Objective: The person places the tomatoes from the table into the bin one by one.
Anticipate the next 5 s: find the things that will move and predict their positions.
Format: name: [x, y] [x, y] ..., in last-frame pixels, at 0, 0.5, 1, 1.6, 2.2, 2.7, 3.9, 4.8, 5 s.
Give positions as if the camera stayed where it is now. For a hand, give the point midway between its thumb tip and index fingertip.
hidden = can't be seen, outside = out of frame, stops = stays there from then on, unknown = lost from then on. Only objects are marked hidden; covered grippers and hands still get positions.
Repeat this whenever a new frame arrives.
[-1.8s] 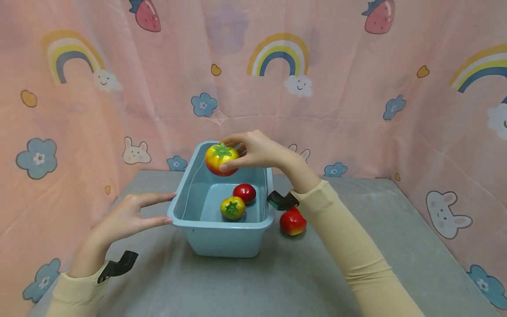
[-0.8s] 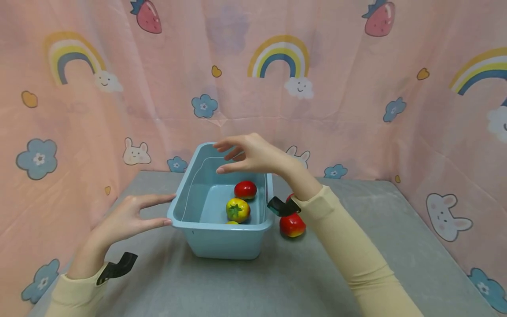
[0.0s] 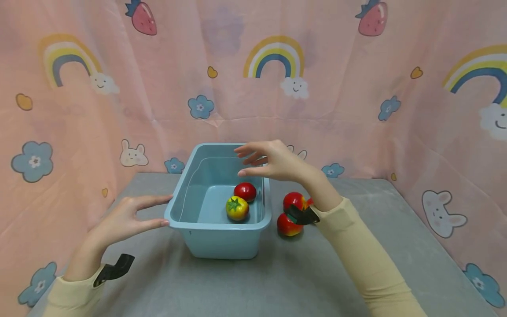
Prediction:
right hand: [245, 165] [259, 168] [269, 170] [279, 175] [289, 180] [297, 185] [318, 191] [325, 199] [325, 201]

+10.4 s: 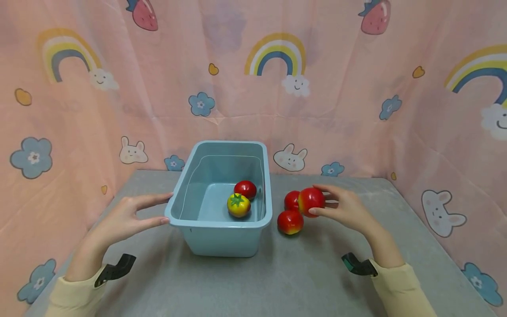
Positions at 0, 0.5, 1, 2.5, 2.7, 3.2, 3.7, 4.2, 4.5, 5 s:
red tomato with yellow patch: [311, 202] [304, 201] [298, 196] [268, 174] [265, 170] [254, 163] [243, 161] [232, 159] [226, 159] [223, 166]
right hand: [318, 198] [312, 198] [305, 194] [276, 171] [272, 167] [261, 161] [249, 157] [237, 156] [232, 156] [227, 154]

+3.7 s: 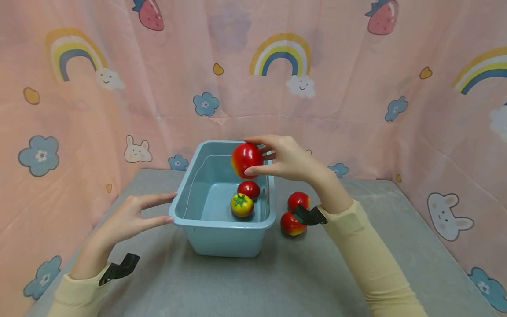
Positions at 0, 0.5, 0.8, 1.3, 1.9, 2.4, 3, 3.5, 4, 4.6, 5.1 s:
red tomato with yellow patch: [247, 161] [236, 160] [231, 159] [227, 166] [220, 191] [213, 216] stops
right hand: [254, 157] [242, 156] [237, 156] [232, 154] [245, 156] [261, 163] [278, 167] [286, 173] [291, 180] [297, 188] [301, 196]

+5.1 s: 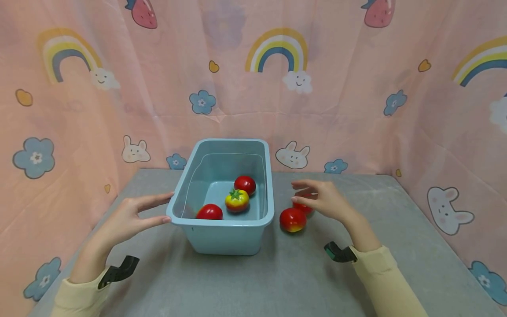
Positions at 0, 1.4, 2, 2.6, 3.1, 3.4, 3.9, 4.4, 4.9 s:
right hand: [299, 192] [304, 210] [299, 218] stops

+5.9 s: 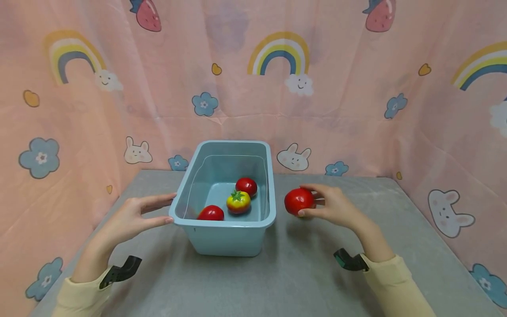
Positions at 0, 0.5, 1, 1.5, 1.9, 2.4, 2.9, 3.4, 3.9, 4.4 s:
red tomato with yellow patch: [299, 202] [298, 196] [298, 189] [297, 181] [292, 177] [282, 173] [271, 166] [262, 159] [251, 156] [242, 155]
right hand: [306, 199] [305, 194] [305, 187] [304, 180] [299, 176] [289, 172] [278, 165] [269, 158] [258, 154] [250, 153]

